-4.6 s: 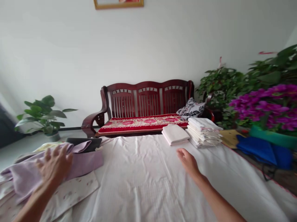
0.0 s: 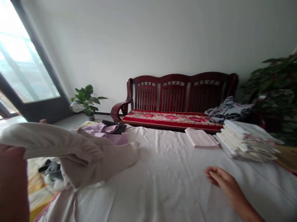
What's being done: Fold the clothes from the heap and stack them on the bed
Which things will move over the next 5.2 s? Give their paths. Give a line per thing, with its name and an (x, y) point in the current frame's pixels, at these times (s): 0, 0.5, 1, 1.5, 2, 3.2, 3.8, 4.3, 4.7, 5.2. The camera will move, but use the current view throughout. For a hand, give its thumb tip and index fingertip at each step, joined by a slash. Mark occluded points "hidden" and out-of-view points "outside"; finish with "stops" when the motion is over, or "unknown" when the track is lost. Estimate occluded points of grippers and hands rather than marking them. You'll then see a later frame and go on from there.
pink striped garment: (201, 138) (201, 138) (201, 138) (201, 138) (203, 136) (183, 157) (191, 155) (206, 167) (191, 161) (180, 147)
right hand: (208, 171)/(207, 170) (207, 172)/(206, 171) (206, 173)/(204, 173) (200, 155)/(198, 151) (197, 143)/(193, 141) (199, 160)/(195, 161) (208, 155)/(202, 155) (203, 150)/(199, 149) (206, 160)/(205, 156) (231, 142)/(228, 140)

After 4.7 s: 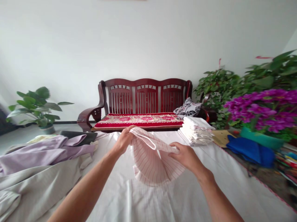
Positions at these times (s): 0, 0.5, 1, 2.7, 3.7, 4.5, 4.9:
pink striped garment: (154, 157) (144, 147) (133, 169) (48, 117) (53, 142) stops
white garment with pink trim: (198, 123) (198, 123) (198, 123) (198, 123) (195, 123) (185, 120) (164, 153)
cream folded garment: hidden hidden hidden hidden hidden (184, 124) (179, 146)
left hand: (138, 132)/(141, 132) (115, 119)/(119, 117) (122, 164)/(127, 150) (32, 125)/(22, 117) unknown
right hand: (170, 153)/(169, 149) (184, 134)/(183, 133) (165, 157)/(163, 155) (168, 156)/(167, 155) (194, 130)/(196, 123) (189, 124)/(186, 119) (167, 166)/(162, 158)

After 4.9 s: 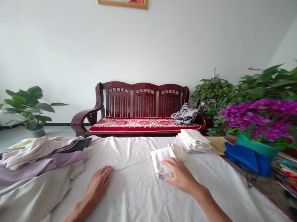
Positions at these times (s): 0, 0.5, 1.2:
white garment with pink trim: (163, 160) (165, 160) (142, 183)
cream folded garment: (179, 153) (175, 156) (171, 161)
left hand: (109, 175)/(114, 169) (125, 172)/(128, 167) (134, 182)/(135, 171)
right hand: (166, 175)/(160, 166) (165, 151)/(165, 153) (160, 153)/(158, 151)

